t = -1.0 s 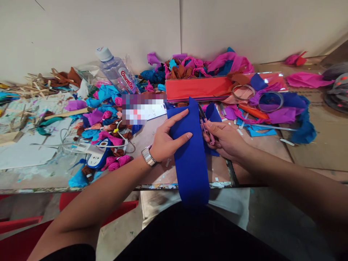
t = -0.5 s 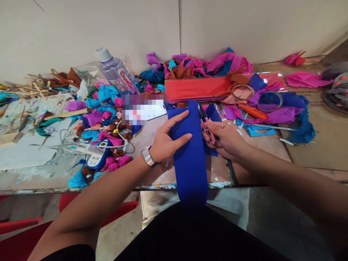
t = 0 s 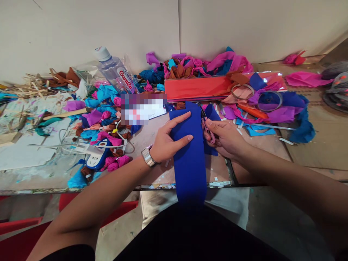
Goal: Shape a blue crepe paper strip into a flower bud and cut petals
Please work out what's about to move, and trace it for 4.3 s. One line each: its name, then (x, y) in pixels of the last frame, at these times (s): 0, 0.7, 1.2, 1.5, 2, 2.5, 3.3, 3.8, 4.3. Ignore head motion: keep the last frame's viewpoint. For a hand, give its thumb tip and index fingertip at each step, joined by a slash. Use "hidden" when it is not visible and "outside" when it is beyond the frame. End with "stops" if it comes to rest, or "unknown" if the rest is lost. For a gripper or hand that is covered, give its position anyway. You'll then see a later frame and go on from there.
long blue crepe paper strip: (189, 154) (189, 154) (189, 154) (191, 153) (233, 66) (214, 97) (218, 100) stops
pink-handled scissors: (207, 125) (206, 125) (209, 124) (206, 124) (254, 75) (234, 94) hidden hidden hidden
creased blue crepe paper piece: (213, 116) (213, 116) (213, 116) (213, 116) (213, 116) (213, 116) (155, 150) (160, 147) (173, 141)
left hand: (193, 139)/(190, 113) (193, 139)/(189, 113) (193, 138)/(189, 114) (188, 131)/(181, 105) (176, 119)/(178, 110) (189, 138)/(188, 136) (151, 131)/(150, 129) (159, 150)/(163, 136) (174, 133)/(173, 136)
right hand: (205, 120)/(203, 130) (205, 119)/(202, 129) (206, 118)/(204, 130) (198, 130)/(197, 134) (257, 54)/(259, 68) (224, 99)/(229, 106) unknown

